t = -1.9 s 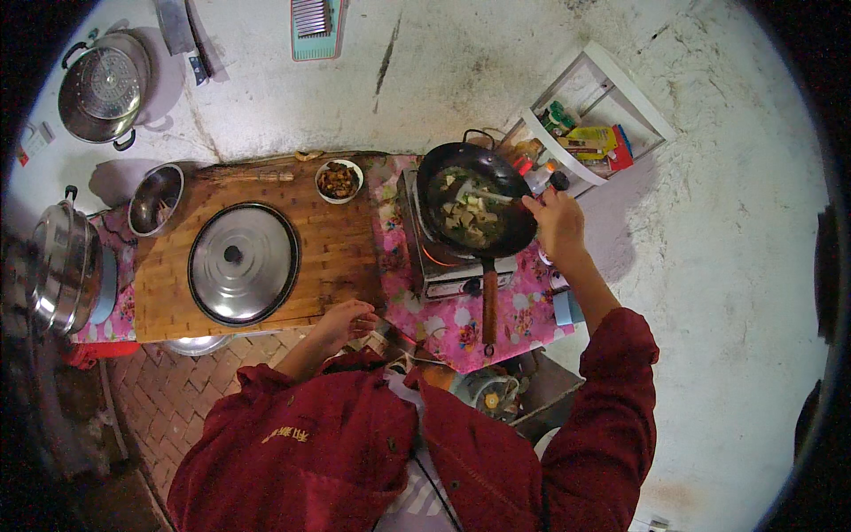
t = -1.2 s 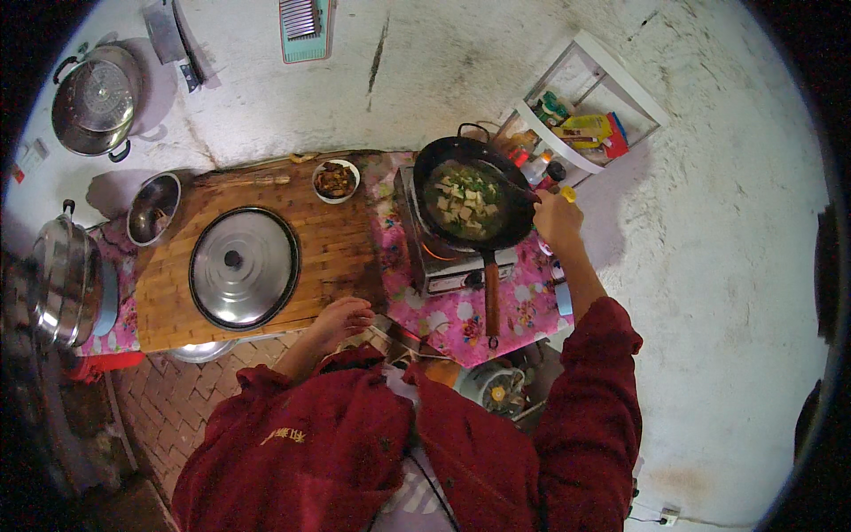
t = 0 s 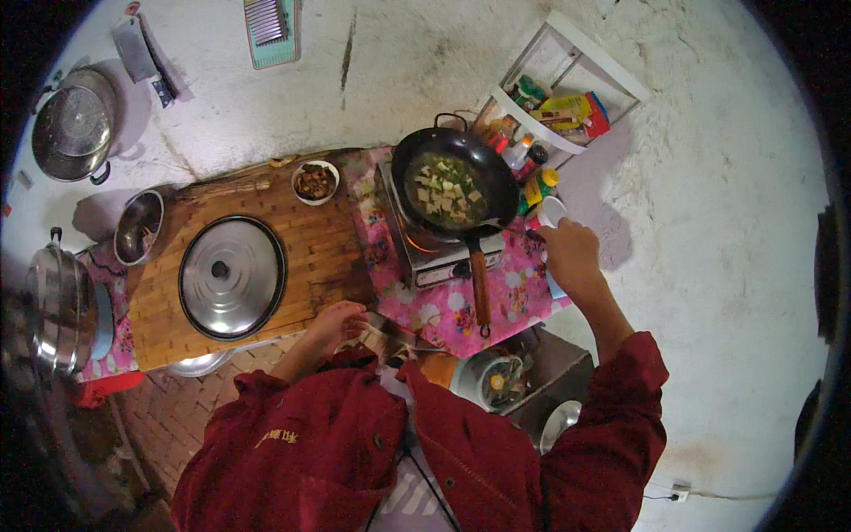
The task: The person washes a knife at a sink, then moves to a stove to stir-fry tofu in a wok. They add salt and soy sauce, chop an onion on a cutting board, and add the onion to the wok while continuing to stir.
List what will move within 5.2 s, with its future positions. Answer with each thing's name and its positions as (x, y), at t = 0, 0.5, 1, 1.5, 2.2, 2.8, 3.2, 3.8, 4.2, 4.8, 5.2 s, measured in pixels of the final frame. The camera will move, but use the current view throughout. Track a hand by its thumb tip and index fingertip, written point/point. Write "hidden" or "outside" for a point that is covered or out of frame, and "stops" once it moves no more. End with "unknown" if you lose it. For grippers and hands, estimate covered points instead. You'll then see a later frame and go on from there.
metal spatula with dark red handle: (513, 225) (488, 198) (475, 178) (476, 181) (495, 183) (496, 197) (490, 212) (538, 208) (527, 194) (504, 181) (495, 187)
left hand: (356, 308)/(361, 310) (349, 310)/(353, 312) (348, 307)/(353, 308) (354, 305)/(358, 307) (379, 309)/(381, 311) (452, 308)/(457, 311) (473, 301)/(475, 303) (473, 303)/(478, 308) (473, 305)/(475, 304) (465, 306)/(468, 302) (466, 303)/(466, 299)
right hand: (549, 245)/(543, 234) (526, 211)/(524, 198) (502, 189)/(505, 178) (505, 192)/(507, 183) (519, 202)/(522, 193) (519, 217)/(522, 204) (512, 236)/(514, 225) (560, 228)/(565, 224) (550, 207)/(553, 208) (532, 201)/(532, 190) (524, 206)/(523, 198)

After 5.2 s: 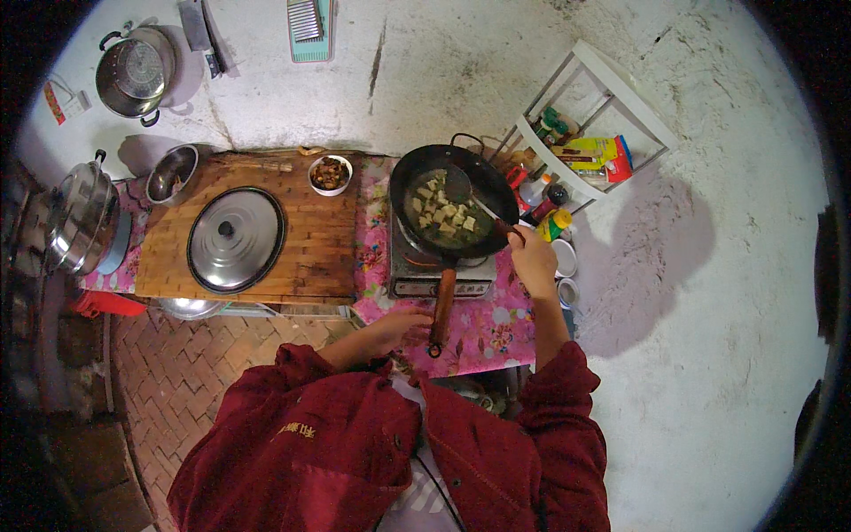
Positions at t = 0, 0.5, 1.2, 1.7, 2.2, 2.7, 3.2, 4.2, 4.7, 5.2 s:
metal spatula with dark red handle: (487, 210) (488, 209) (480, 217) (501, 207) (502, 221) (511, 227) (505, 231) (490, 226) (498, 233) (498, 233)
left hand: (430, 319)/(434, 317) (431, 319)/(435, 318) (437, 318)/(442, 315) (433, 320)/(439, 318) (422, 317)/(426, 317) (396, 313)/(403, 313) (384, 314)/(391, 315) (376, 316)/(382, 324) (366, 329)/(373, 331) (337, 305)/(343, 305)
right hand: (512, 235)/(516, 228) (515, 236)/(520, 227) (496, 236)/(502, 226) (519, 235)/(524, 226) (521, 258)/(527, 246) (534, 256)/(538, 250) (525, 263)/(529, 257) (514, 274)/(519, 255) (526, 267)/(535, 254) (448, 294)/(446, 286)

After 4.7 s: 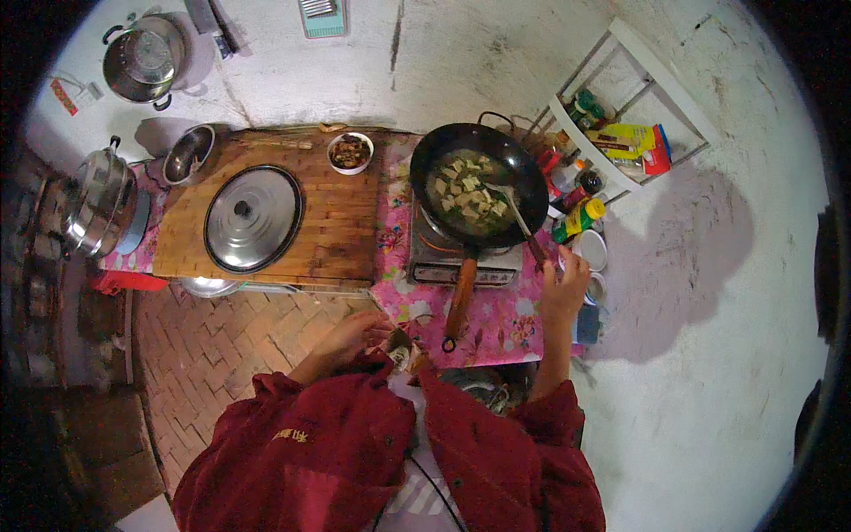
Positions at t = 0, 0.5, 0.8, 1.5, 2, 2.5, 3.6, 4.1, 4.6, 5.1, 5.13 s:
round metal lid with black knob: (253, 218) (253, 218) (253, 218) (252, 218) (199, 252) (175, 242) (174, 227) stops
cleaver with blue patterned handle: (205, 20) (205, 20) (205, 20) (205, 20) (205, 20) (205, 20) (200, 12) (159, 54) (241, 196) (246, 228) (245, 228)
peeled red onion: (195, 166) (195, 166) (195, 166) (195, 166) (195, 166) (195, 166) (216, 182) (211, 180) (249, 218) (264, 230) (264, 230)
left hand: (379, 317)/(387, 319) (352, 291)/(359, 289) (269, 246)/(266, 230) (253, 218)/(251, 202) (199, 251)/(192, 240) (182, 244)/(177, 234) (218, 183)/(219, 184) (212, 185)/(211, 182) (248, 218)/(257, 220) (257, 236)/(257, 228) (256, 237)/(256, 229)
right hand: (552, 262)/(563, 249) (463, 292)/(460, 284) (342, 275)/(340, 264) (288, 273)/(290, 263) (304, 254)/(304, 247) (232, 216)/(234, 213) (231, 44)/(244, 34) (203, 91)/(211, 85) (261, 238)/(273, 242) (260, 271)/(268, 273) (259, 271)/(268, 272)

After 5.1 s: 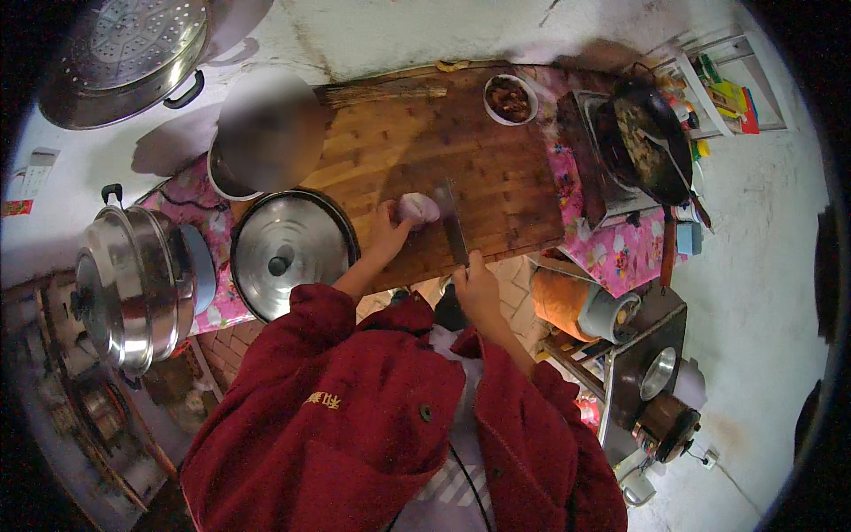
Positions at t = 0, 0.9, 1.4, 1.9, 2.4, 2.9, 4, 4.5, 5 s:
cleaver with blue patterned handle: (453, 226) (438, 221) (441, 216) (427, 214) (469, 209) (482, 207) (484, 227) (488, 219) (482, 214)
peeled red onion: (420, 207) (423, 207) (419, 206) (432, 206) (431, 209) (431, 209) (446, 212) (453, 210) (446, 210)
red onion wedge: hidden hidden hidden (411, 207) (409, 212) hidden (254, 175) stops
left hand: (410, 219)/(397, 206) (413, 235)/(416, 209) (416, 236)/(414, 207) (415, 239)/(412, 213) (419, 220)/(397, 187) (272, 163)/(239, 150) (439, 213)/(431, 205) (445, 213)/(437, 205) (436, 214)/(427, 210)
right hand: (461, 265)/(469, 262) (450, 269)/(457, 267) (456, 249)/(463, 247) (439, 251)/(447, 250) (481, 258)/(488, 246) (491, 251)/(495, 250) (489, 274)/(496, 264) (500, 257)/(500, 253) (502, 255)/(500, 238)

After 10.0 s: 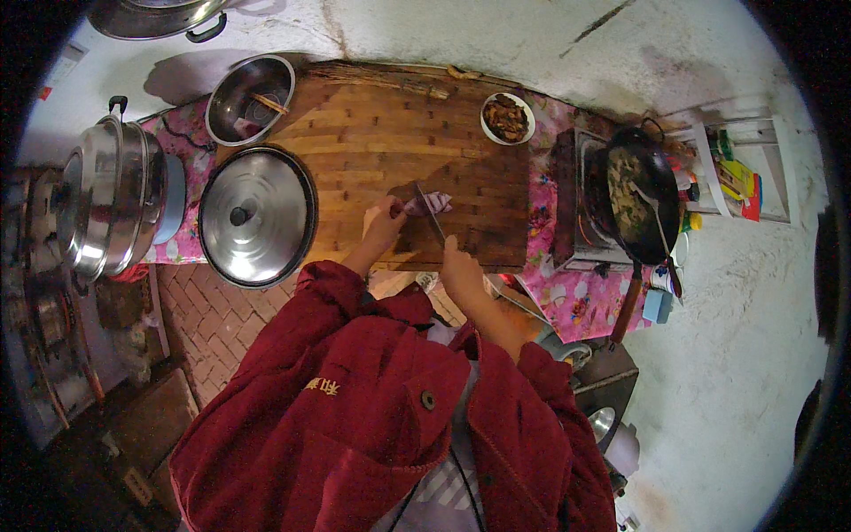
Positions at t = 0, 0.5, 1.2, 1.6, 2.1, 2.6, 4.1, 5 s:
cleaver with blue patterned handle: (431, 214) (429, 217) (427, 219) (424, 218) (417, 220) (426, 218) (456, 227) (485, 192)
left hand: (404, 213)/(399, 208) (406, 212)/(400, 208) (404, 214)/(398, 208) (398, 217)/(394, 209) (401, 216)/(395, 211) (397, 217)/(392, 210) (439, 224)/(438, 221) (380, 220)/(379, 212)
right hand: (447, 258)/(452, 246) (449, 261)/(454, 250) (441, 256)/(447, 252) (449, 260)/(451, 249) (447, 265)/(446, 244) (439, 254)/(447, 246) (473, 265)/(480, 248) (488, 227)/(496, 217)

